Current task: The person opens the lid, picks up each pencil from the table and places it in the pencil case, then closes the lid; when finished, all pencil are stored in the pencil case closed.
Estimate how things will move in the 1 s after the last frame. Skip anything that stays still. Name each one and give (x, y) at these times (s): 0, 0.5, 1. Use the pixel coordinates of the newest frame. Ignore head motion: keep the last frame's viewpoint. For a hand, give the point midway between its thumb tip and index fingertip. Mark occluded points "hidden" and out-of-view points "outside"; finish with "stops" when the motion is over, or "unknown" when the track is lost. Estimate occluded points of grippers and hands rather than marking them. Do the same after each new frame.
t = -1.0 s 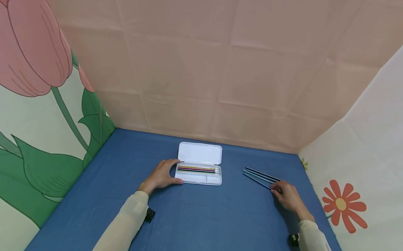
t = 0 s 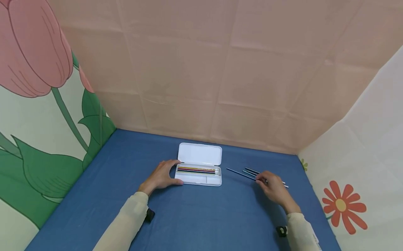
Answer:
blue pencil: (247, 176) (233, 173) (219, 172)
right hand: (253, 181) (240, 177) (227, 175)

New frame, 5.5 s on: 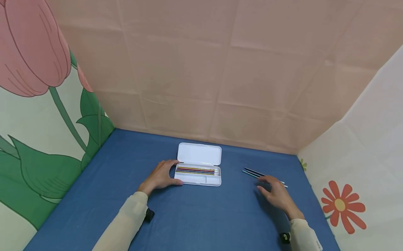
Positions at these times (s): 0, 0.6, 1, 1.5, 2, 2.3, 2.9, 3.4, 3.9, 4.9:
light blue pencil: (263, 179) (263, 179) (263, 179) (260, 182) (257, 181) (250, 177) (234, 173) (216, 172) (200, 171) (197, 170)
right hand: (256, 183) (268, 185) (267, 186) (266, 189) (264, 187) (257, 182) (240, 176) (223, 174) (211, 172) (202, 171)

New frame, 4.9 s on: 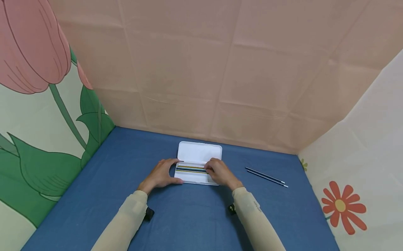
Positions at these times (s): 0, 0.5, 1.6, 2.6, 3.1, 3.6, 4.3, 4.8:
dark navy pencil: (267, 178) (267, 178) (267, 178) (267, 178) (267, 178) (267, 179) (264, 183) (259, 178)
right hand: (202, 170) (202, 171) (223, 177) (269, 182) (273, 183) (272, 186) (271, 189) (266, 184)

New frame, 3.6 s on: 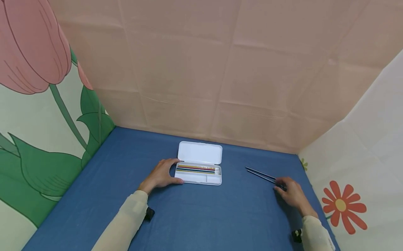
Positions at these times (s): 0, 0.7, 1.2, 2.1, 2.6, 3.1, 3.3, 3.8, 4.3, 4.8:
dark navy pencil: (267, 179) (265, 182) (259, 177) (234, 173) (218, 171) (203, 168) (200, 168) stops
right hand: (272, 185) (271, 189) (267, 184) (240, 176) (224, 173) (212, 170) (209, 169) (204, 169) stops

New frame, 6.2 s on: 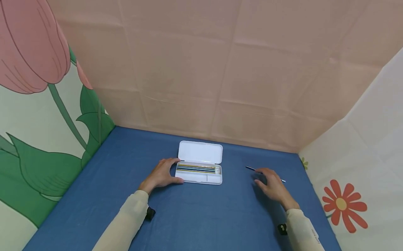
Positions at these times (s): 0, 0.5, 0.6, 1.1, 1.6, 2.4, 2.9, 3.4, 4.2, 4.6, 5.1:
dark blue pencil: (266, 174) (266, 174) (266, 174) (265, 174) (264, 174) (261, 172) (245, 170) (228, 169) (206, 166) (200, 165) (199, 165)
right hand: (253, 176) (269, 178) (270, 178) (269, 178) (269, 181) (267, 179) (252, 174) (234, 172) (215, 168) (207, 166) (204, 166)

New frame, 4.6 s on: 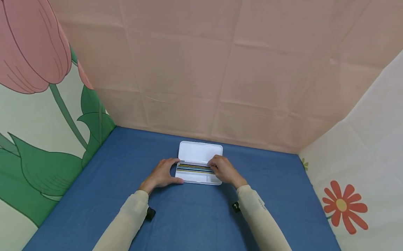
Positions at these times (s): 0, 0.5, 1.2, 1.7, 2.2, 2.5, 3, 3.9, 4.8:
white hinged pencil case: (200, 163) (200, 163) (200, 163) (200, 163) (200, 163) (200, 163) (200, 163) (200, 165) (199, 172)
right hand: (207, 166) (204, 166) (204, 167) (203, 165) (215, 153) (221, 148) (219, 148) (220, 151) (217, 167)

